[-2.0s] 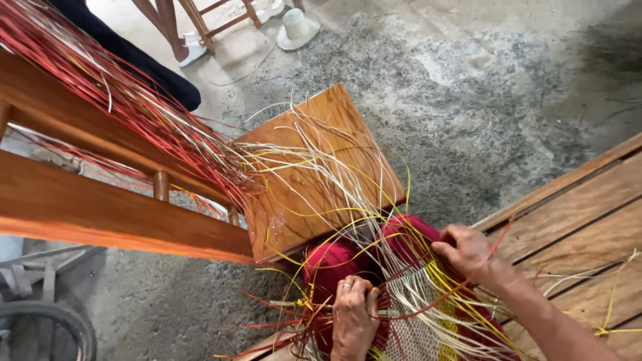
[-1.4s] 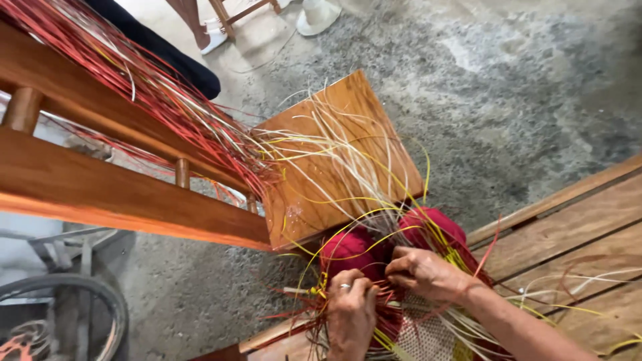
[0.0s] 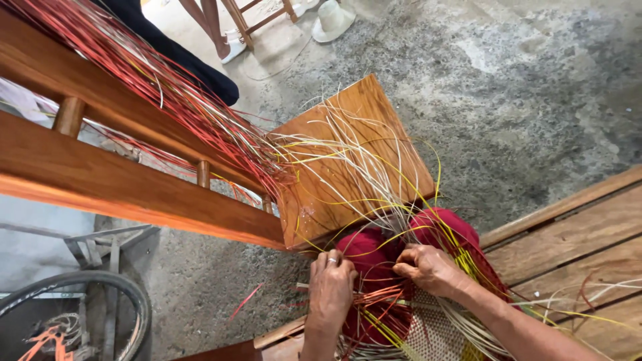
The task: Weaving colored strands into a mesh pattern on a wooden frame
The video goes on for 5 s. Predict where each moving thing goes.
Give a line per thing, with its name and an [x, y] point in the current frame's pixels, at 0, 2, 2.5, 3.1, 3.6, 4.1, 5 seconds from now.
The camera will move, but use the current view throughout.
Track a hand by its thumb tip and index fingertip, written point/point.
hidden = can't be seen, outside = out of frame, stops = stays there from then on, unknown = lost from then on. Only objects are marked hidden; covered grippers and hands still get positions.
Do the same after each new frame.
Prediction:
right hand: [394, 267]/[397, 270] [397, 273]/[400, 272] [395, 273]/[399, 273] [397, 272]/[399, 273] [395, 272]/[399, 273] [395, 274]/[400, 276] [397, 281]/[392, 276]

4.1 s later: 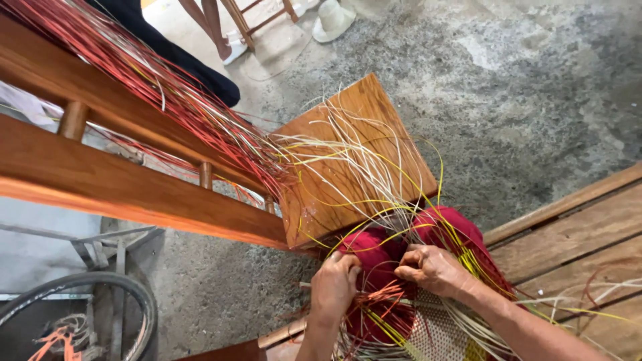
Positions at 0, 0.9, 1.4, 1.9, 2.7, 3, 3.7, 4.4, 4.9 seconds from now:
red, white and yellow woven straw fan: [424, 317] [424, 319] [424, 320] [432, 307] [425, 311] [427, 301] [424, 304] stops
left hand: [359, 268]/[359, 267] [364, 302]/[359, 283] [364, 298]/[361, 291] [366, 296]/[362, 292] [363, 294]/[360, 292] [363, 294]/[361, 291] [359, 295]/[356, 293] [357, 273]/[348, 270] [351, 311]/[345, 309]
right hand: [396, 272]/[401, 274] [398, 279]/[393, 274] [400, 280]/[394, 279] [385, 300]/[372, 281] [413, 261]/[400, 250] [459, 233]/[459, 240] [373, 303]/[366, 291] [374, 307]/[366, 293] [372, 306]/[361, 290]

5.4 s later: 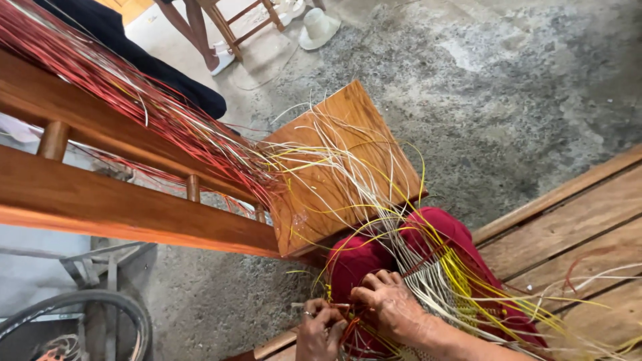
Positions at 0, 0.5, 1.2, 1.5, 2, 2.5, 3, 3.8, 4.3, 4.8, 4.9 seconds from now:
red, white and yellow woven straw fan: [421, 309] [417, 312] [416, 306] [420, 304] [421, 306] [426, 307] [426, 309] [427, 309] [433, 307] [438, 309] [439, 312]
left hand: [343, 320]/[339, 321] [341, 322]/[337, 322] [353, 296]/[349, 282] [400, 277]/[394, 269] [397, 279]/[396, 270] [398, 283]/[399, 275] [398, 287]/[400, 278] [399, 285]/[400, 279] [406, 282]/[407, 279] [408, 282]/[413, 279] [412, 281]/[413, 277]
right hand: [373, 311]/[352, 296] [396, 277]/[379, 272] [439, 234]/[440, 241] [446, 235]/[446, 240] [448, 240]/[447, 241] [457, 234]/[448, 234] [447, 236]/[443, 246] [454, 239]/[451, 250] [480, 302]/[451, 263] [410, 162]/[403, 155] [418, 82]/[409, 81]

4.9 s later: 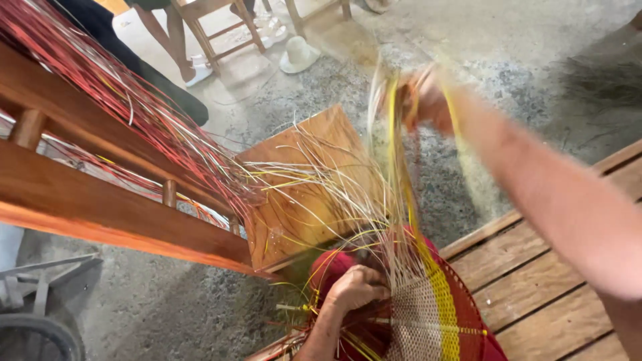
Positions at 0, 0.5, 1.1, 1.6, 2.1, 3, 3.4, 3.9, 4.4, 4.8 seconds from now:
right hand: [402, 106]/[393, 105] [459, 260]/[447, 250] [437, 276]/[427, 256] [420, 285]/[421, 280] [410, 289]/[402, 277] [397, 288]/[399, 286] [395, 299]/[401, 294] [391, 300]/[382, 288] [386, 283]/[394, 285] [396, 292]/[400, 292]

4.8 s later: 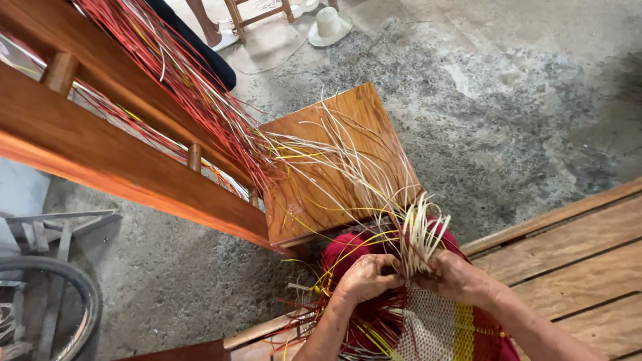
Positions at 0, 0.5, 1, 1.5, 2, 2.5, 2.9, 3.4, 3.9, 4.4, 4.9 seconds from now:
left hand: [402, 282]/[404, 274] [396, 278]/[395, 270] [398, 273]/[400, 268] [409, 280]/[406, 272] [400, 278]/[404, 269] [410, 284]/[407, 270] [401, 278]/[401, 274] [409, 277]/[400, 268] [406, 269]/[392, 269] stops
right hand: [413, 283]/[417, 284] [407, 281]/[413, 275] [408, 290]/[400, 280] [403, 275]/[411, 271] [407, 284]/[407, 278] [407, 276]/[409, 270] [408, 281]/[410, 276] [408, 269]/[413, 269] [413, 287]/[417, 284] [410, 267]/[422, 268] [411, 285]/[409, 281]

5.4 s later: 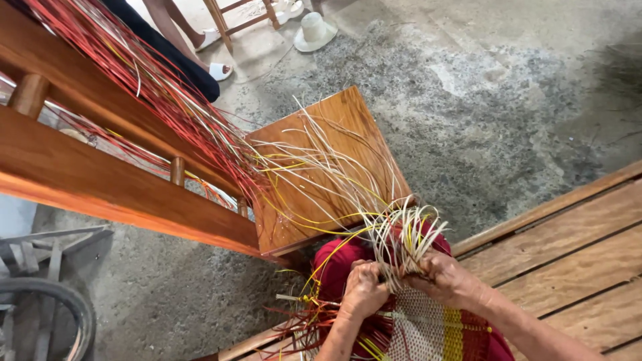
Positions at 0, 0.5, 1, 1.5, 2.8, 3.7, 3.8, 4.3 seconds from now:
left hand: [399, 280]/[398, 273] [398, 274]/[395, 273] [400, 284]/[390, 284] [393, 276]/[393, 278] [407, 278]/[401, 278] [395, 280]/[401, 277] [395, 280]/[396, 278] [391, 284]/[387, 281]
right hand: [401, 282]/[411, 287] [404, 287]/[396, 277] [403, 273]/[412, 272] [410, 284]/[404, 269] [408, 274]/[413, 269] [409, 281]/[415, 276] [409, 280]/[411, 274] [419, 283]/[418, 277]

